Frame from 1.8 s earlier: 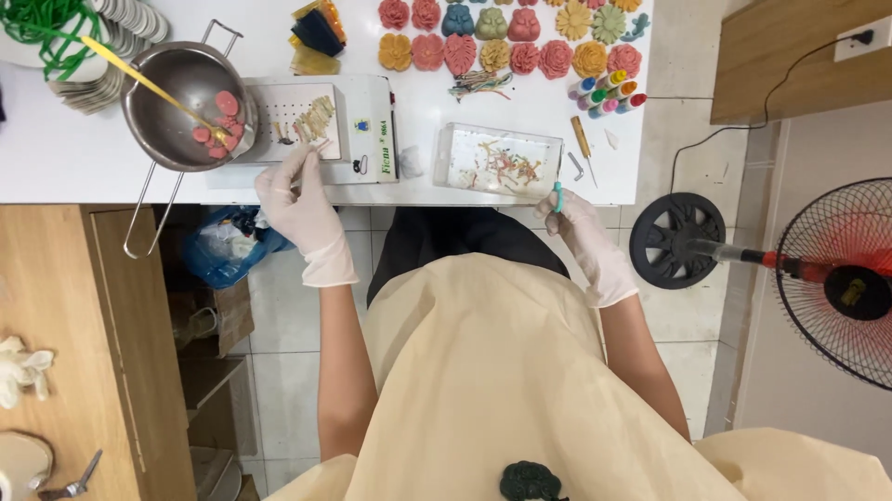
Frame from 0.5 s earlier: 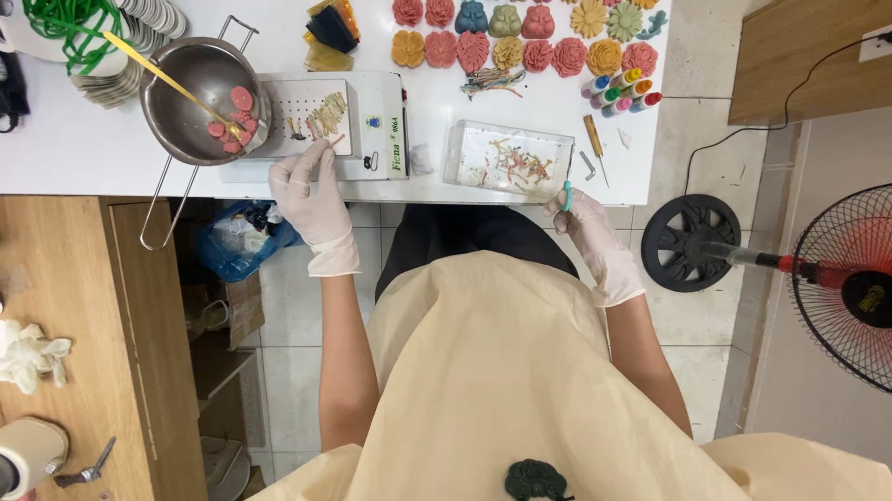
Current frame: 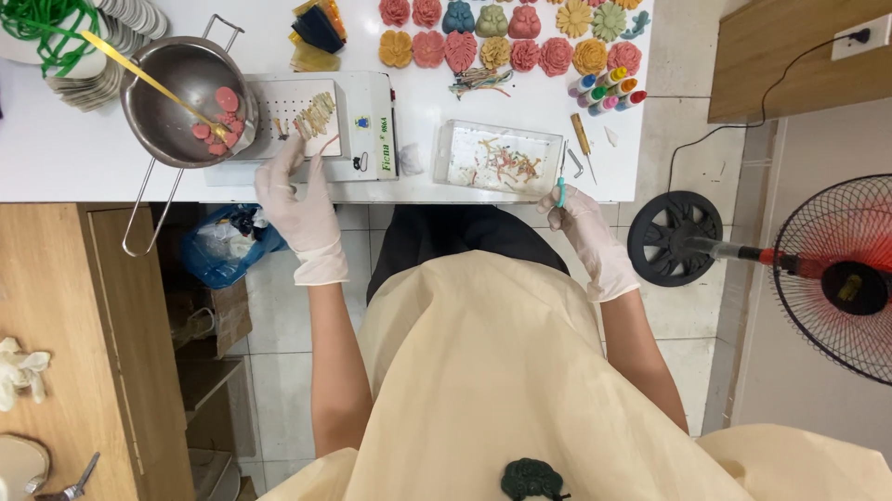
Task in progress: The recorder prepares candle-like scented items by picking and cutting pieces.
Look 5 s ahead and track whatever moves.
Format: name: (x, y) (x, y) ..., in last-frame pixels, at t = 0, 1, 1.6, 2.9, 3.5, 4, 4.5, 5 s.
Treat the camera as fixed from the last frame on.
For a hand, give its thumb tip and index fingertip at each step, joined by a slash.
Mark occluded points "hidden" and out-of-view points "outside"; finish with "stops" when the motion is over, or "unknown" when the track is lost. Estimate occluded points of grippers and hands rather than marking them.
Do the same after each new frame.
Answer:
small teal-handled scissors: (560, 188) (580, 184) (586, 168) (593, 170) stops
pink wax-coated wick piece: hidden hidden hidden (355, 170) (337, 154) stops
left hand: (320, 160)/(296, 139) (477, 151)/(475, 148) (474, 159)/(471, 148) (329, 184)/(324, 173) (320, 176)/(291, 167) (321, 169)/(293, 161) (322, 201)/(301, 203) (415, 206)/(401, 195)
right hand: (559, 188)/(548, 201) (582, 191)/(569, 192) (595, 177)/(610, 175) (344, 169)/(343, 162) (330, 156)/(334, 151) (329, 156)/(338, 150) (485, 172)/(483, 159) (478, 177)/(483, 167)

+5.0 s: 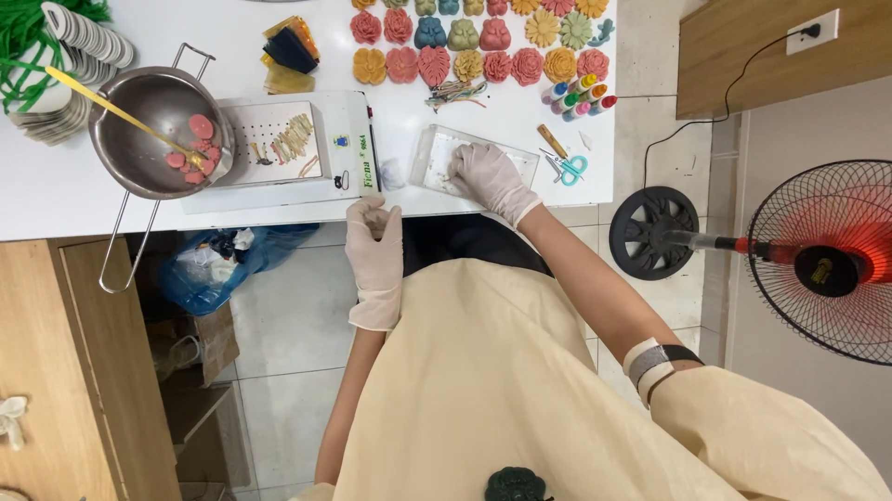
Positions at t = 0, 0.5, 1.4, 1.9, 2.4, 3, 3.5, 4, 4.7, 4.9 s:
short pale wick piece: hidden (471, 169) (371, 154) (256, 145) (249, 165) hidden hidden hidden hidden hidden
short pale wick piece: hidden hidden hidden hidden hidden hidden hidden (460, 153) (451, 165) (423, 178)
left hand: (396, 212)/(381, 201) (465, 178)/(467, 170) (369, 176)/(375, 165) (304, 210)/(317, 201) (286, 214)/(294, 204) (305, 218)/(315, 210) (354, 204)/(364, 195) (378, 202)/(388, 195) (425, 190)/(434, 182) (421, 188)/(428, 179)
right hand: (455, 180)/(460, 171) (476, 185)/(472, 182) (378, 153)/(375, 148) (259, 141)/(265, 135) (250, 162)/(254, 152) (406, 103)/(397, 93) (453, 182)/(459, 173) (468, 162)/(469, 156) (466, 166)/(457, 166) (433, 180)/(424, 179)

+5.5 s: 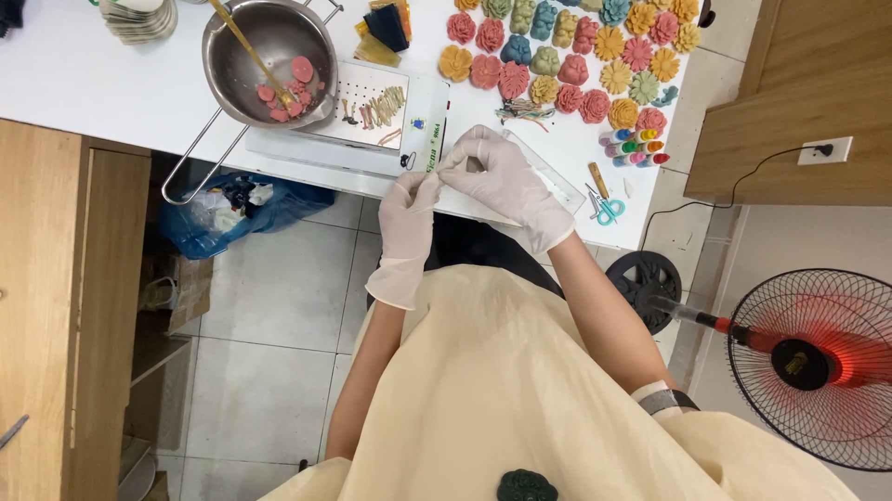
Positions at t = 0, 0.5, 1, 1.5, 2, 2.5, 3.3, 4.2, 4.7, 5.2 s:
short pale wick piece: (435, 171) (373, 129) (374, 126) hidden hidden hidden hidden hidden hidden hidden
short pale wick piece: hidden hidden hidden hidden hidden (537, 178) (553, 179) (554, 191) (549, 198) (473, 144)
left hand: (433, 179)/(436, 182) (367, 173)/(379, 169) (363, 170)/(375, 164) (397, 188)/(407, 185) (454, 200)/(462, 196) (517, 186)/(524, 181) (543, 191)/(547, 184) (548, 198)/(549, 186) (539, 204)/(540, 194) (454, 159)/(459, 151)
right hand: (447, 178)/(445, 172) (376, 136)/(380, 128) (378, 133)/(381, 122) (547, 169)/(549, 164) (528, 166)/(532, 169) (551, 176)/(543, 178) (564, 178)/(560, 177) (566, 199)/(561, 191) (560, 203)/(554, 202) (484, 143)/(479, 142)

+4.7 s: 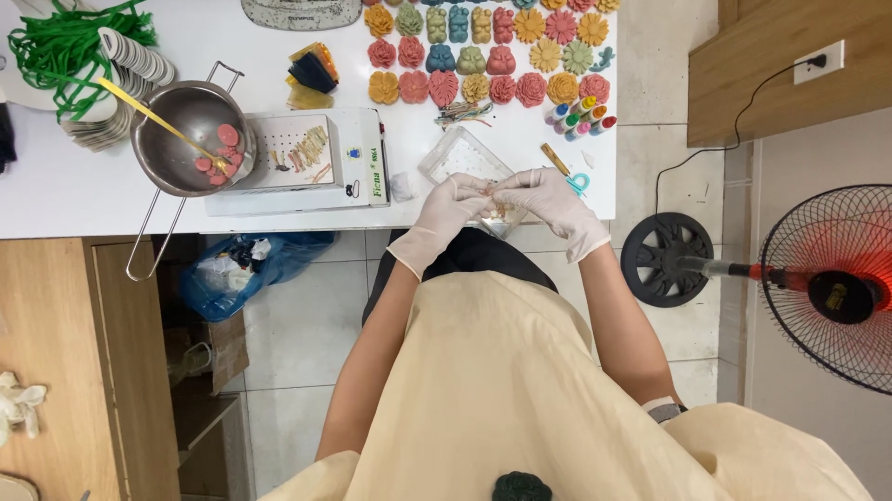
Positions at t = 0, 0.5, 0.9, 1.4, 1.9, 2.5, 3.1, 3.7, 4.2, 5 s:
short pale wick piece: (492, 192) (393, 164) (283, 152) (276, 155) hidden hidden hidden hidden hidden hidden
left hand: (486, 201)/(486, 190) (384, 181)/(389, 172) (352, 203)/(356, 192) (346, 199)/(349, 189) (348, 200)/(352, 189) (432, 196)/(437, 187) (446, 203)/(451, 198) (486, 193)/(488, 186) (484, 189)/(488, 183) (491, 187)/(492, 182)
right hand: (499, 196)/(497, 196) (396, 161)/(395, 161) (287, 149)/(292, 140) (280, 150)/(281, 138) (285, 124)/(290, 117) (485, 200)/(483, 188) (490, 189)/(492, 183) (498, 188)/(494, 174) (505, 188)/(500, 171) (504, 192)/(502, 183)

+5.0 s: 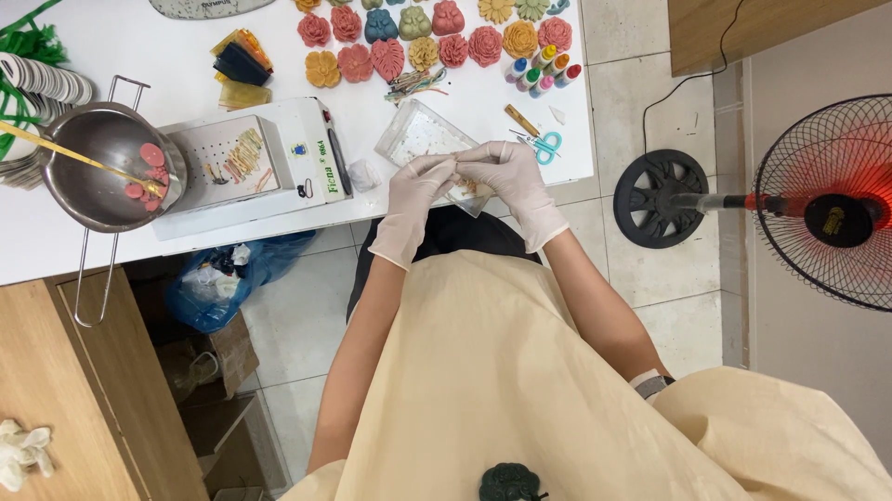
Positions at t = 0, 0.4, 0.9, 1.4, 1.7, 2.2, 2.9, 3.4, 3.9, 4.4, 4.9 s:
short yellowish wick piece: (456, 163) (464, 150) (460, 160) (460, 166) (459, 167) (471, 177) (464, 173) (466, 162) (466, 167) (463, 157) (458, 162)
left hand: (450, 165)/(451, 159) (439, 152)/(448, 144) (459, 167)/(455, 143) (456, 166)/(454, 157) (455, 169)/(456, 163) (460, 181)/(467, 179) (456, 173)/(460, 174) (453, 167)/(455, 167) (457, 167)/(460, 167) (450, 164)/(455, 165) (444, 167)/(449, 170)
right hand: (463, 169)/(461, 160) (475, 156)/(473, 145) (471, 165)/(467, 156) (463, 178)/(463, 161) (467, 173)/(466, 165) (480, 183)/(474, 183) (472, 177)/(467, 173) (489, 147)/(480, 157) (475, 168)/(469, 171) (480, 151)/(470, 160) (470, 165)/(465, 161)

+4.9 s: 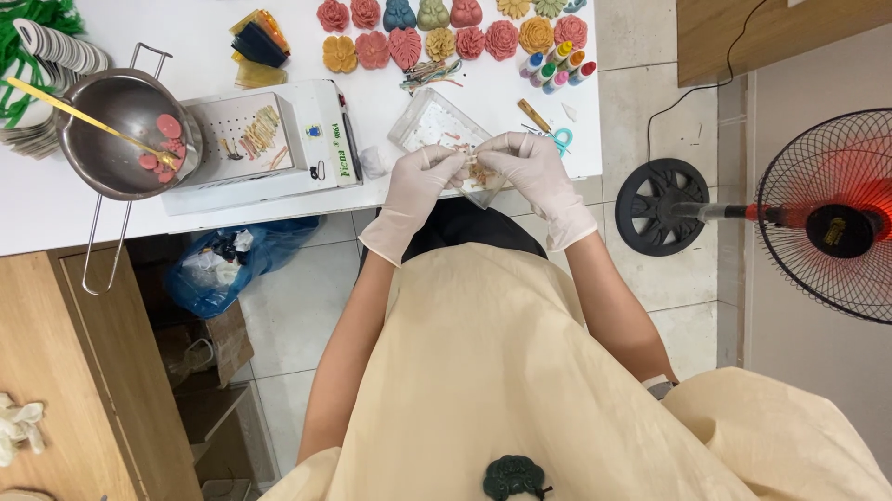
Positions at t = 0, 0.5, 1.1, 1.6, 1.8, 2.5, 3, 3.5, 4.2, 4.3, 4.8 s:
short yellowish wick piece: (472, 154) (474, 149) (469, 153) (464, 156) (465, 156) (461, 153) (445, 150) (229, 126) (219, 133) (219, 131) hidden
left hand: (458, 159)/(463, 162) (464, 161)/(468, 147) (465, 161)/(467, 159) (461, 162)/(461, 164) (458, 164)/(459, 166) (446, 159)/(446, 162) (441, 162)/(445, 160) (370, 196)/(374, 182) (344, 190)/(345, 169) (340, 188)/(344, 169) (367, 172)/(372, 156)
right hand: (485, 157)/(480, 154) (488, 153)/(484, 149) (476, 161)/(472, 151) (476, 161)/(473, 157) (475, 161)/(474, 158) (475, 158)/(478, 154) (452, 150)/(449, 149) (238, 125)/(242, 119) (226, 133)/(223, 125) (224, 127)/(221, 117) (368, 151)/(365, 148)

